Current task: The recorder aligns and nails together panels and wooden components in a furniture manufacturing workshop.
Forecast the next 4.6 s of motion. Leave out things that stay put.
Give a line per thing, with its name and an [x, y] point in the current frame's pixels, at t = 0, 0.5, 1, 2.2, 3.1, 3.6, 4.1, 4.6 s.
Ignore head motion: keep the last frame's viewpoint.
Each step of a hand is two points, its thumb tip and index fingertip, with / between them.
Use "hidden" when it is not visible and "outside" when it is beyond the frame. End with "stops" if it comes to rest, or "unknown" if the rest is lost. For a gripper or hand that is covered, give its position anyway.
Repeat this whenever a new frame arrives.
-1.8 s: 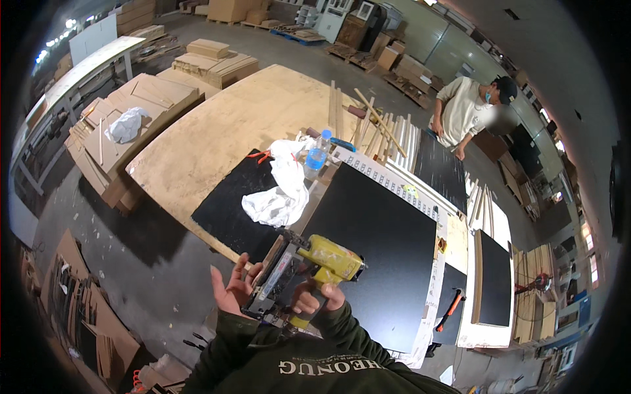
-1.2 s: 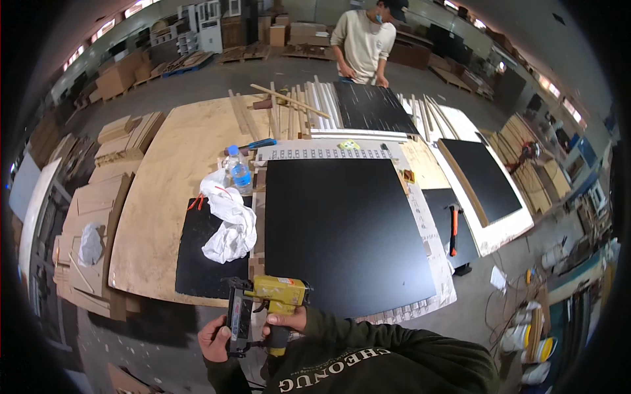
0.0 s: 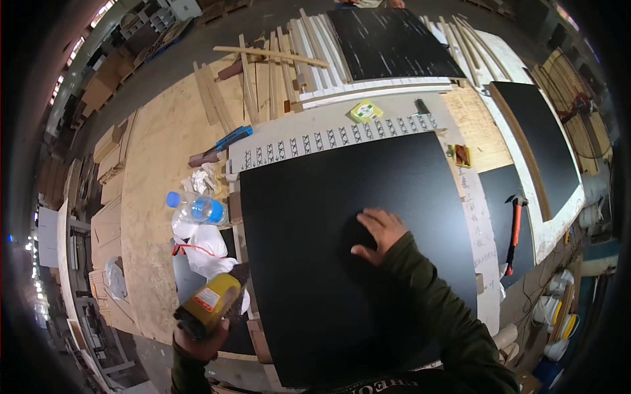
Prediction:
yellow pneumatic nail gun: [212, 300] [195, 267] [269, 166] [290, 154] [307, 149] [309, 147] [317, 147] [320, 144]
left hand: [227, 330]/[209, 307] [204, 287]/[193, 267] [268, 179]/[267, 165] [295, 161]/[292, 157] [310, 156]/[308, 151] [314, 153]/[311, 147] [321, 154]/[317, 146] [325, 151]/[321, 148]
right hand: [354, 253]/[360, 221] [278, 209]/[292, 173] [340, 229]/[349, 223] [340, 236]/[355, 234] stops

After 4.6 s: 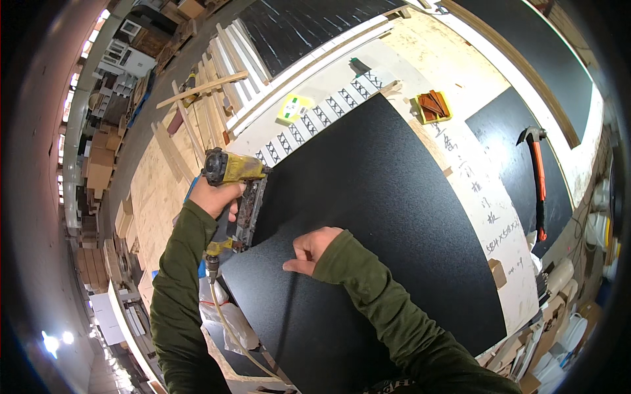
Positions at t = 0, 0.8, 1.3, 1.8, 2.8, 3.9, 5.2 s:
yellow pneumatic nail gun: [238, 181] [240, 180] [251, 171] [251, 169] [263, 157] [282, 139] [300, 127]
left hand: [243, 187]/[243, 183] [246, 187]/[246, 184] [256, 176]/[254, 174] [255, 174]/[254, 169] [270, 163]/[268, 156] [287, 142]/[285, 141] [307, 130]/[303, 129]
right hand: [288, 268]/[311, 262] [286, 267]/[310, 263] [285, 268]/[310, 263] [285, 268]/[309, 263] [285, 268]/[305, 262] [286, 271]/[305, 266] [288, 274]/[299, 268]

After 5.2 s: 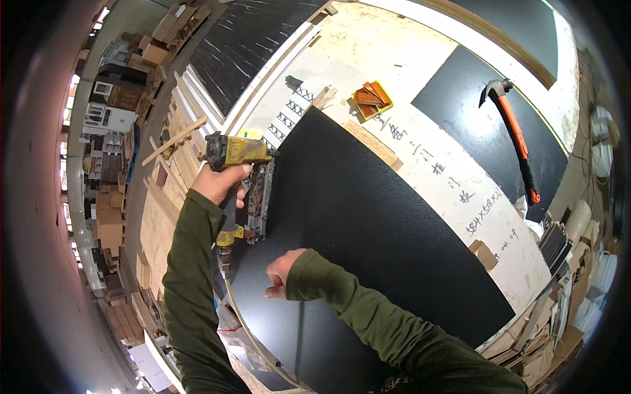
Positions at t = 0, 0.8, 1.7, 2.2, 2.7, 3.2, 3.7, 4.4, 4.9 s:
yellow pneumatic nail gun: [244, 165] [246, 159] [257, 146] [256, 142] [264, 132] [265, 122] [277, 115] [273, 114] outside
left hand: [248, 167]/[249, 165] [254, 164]/[254, 161] [262, 148]/[260, 149] [262, 144]/[259, 144] [272, 134]/[268, 134] [269, 124]/[266, 126] [283, 116]/[277, 116] [281, 115]/[276, 117] outside
right hand: [272, 294]/[283, 286] [270, 296]/[281, 285] [269, 295]/[280, 284] [271, 296]/[280, 284] [268, 296]/[277, 284] [267, 295]/[276, 283] [267, 295]/[274, 283] [263, 295]/[270, 282] [282, 278]/[273, 255]

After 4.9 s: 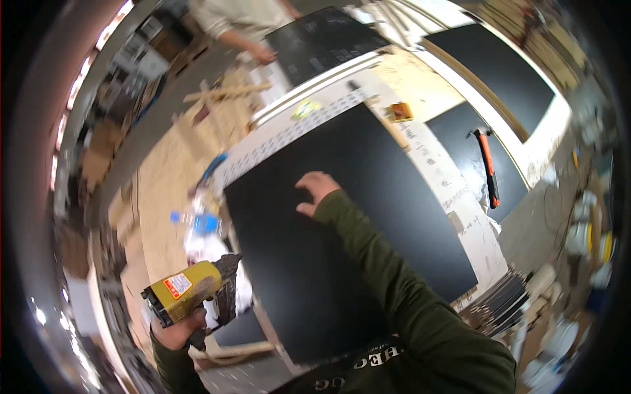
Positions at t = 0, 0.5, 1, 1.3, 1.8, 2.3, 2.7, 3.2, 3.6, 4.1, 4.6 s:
yellow pneumatic nail gun: [195, 291] [253, 393] [273, 370] [272, 364] [268, 362] [277, 374] [278, 376] [277, 374] [277, 372] [275, 368] [275, 366]
left hand: [201, 315]/[191, 291] outside/[251, 388] [280, 382]/[270, 370] [279, 376]/[269, 367] [274, 375]/[259, 363] [281, 382]/[267, 372] [282, 385]/[275, 374] [282, 384]/[274, 371] [282, 382]/[274, 369] [278, 376]/[273, 363] [278, 373]/[273, 361]
right hand: [301, 208]/[301, 188] [291, 326]/[277, 299] [378, 274]/[384, 232] [414, 256]/[422, 212] [451, 251]/[471, 224] [299, 299]/[287, 273] [285, 267]/[268, 257] [285, 261]/[275, 252] [281, 260]/[277, 254] [278, 258]/[273, 257] [275, 261]/[270, 262]

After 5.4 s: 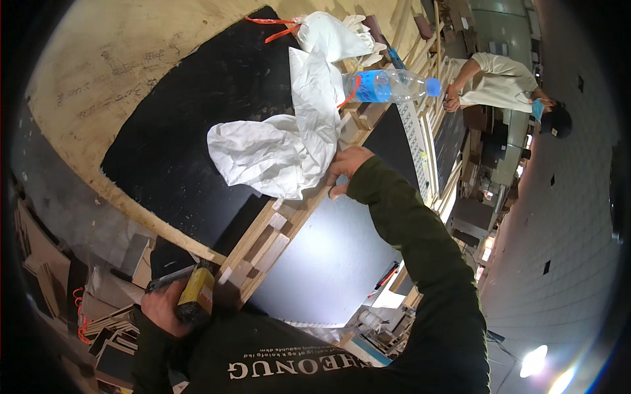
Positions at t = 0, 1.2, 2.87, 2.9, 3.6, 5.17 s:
yellow pneumatic nail gun: [195, 292] [319, 330] [405, 258] [405, 258] [407, 255] [405, 261]
left hand: [201, 310]/[188, 283] [314, 341]/[320, 319] [403, 265]/[401, 256] [403, 266]/[401, 256] [404, 263]/[402, 252] [401, 267]/[400, 258]
right hand: [335, 196]/[333, 183] [368, 271]/[373, 263] [373, 265]/[379, 257] [374, 264]/[380, 256] [378, 264]/[381, 257] [376, 271]/[376, 267]

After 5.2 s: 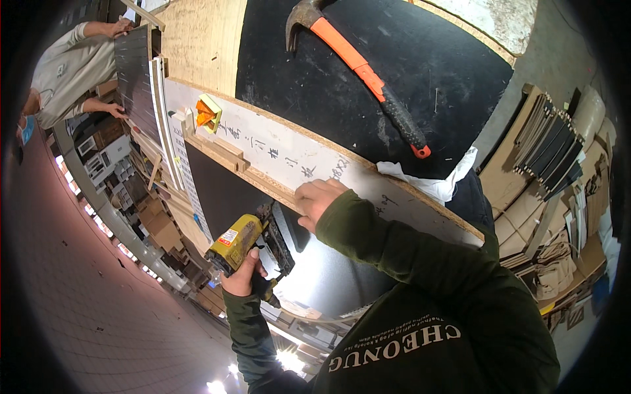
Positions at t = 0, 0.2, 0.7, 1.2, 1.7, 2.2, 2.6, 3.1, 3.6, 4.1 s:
yellow pneumatic nail gun: [245, 246] [245, 245] [244, 245] [244, 246] [239, 243] [297, 310] [331, 346] [336, 335] [327, 331] [321, 333]
left hand: [256, 249]/[250, 243] [255, 248]/[250, 242] [254, 248]/[249, 241] [254, 248]/[249, 242] [249, 246]/[246, 238] [311, 320]/[303, 306] [339, 347]/[334, 340] [343, 340]/[339, 335] [335, 335]/[330, 328] [330, 335]/[326, 330]

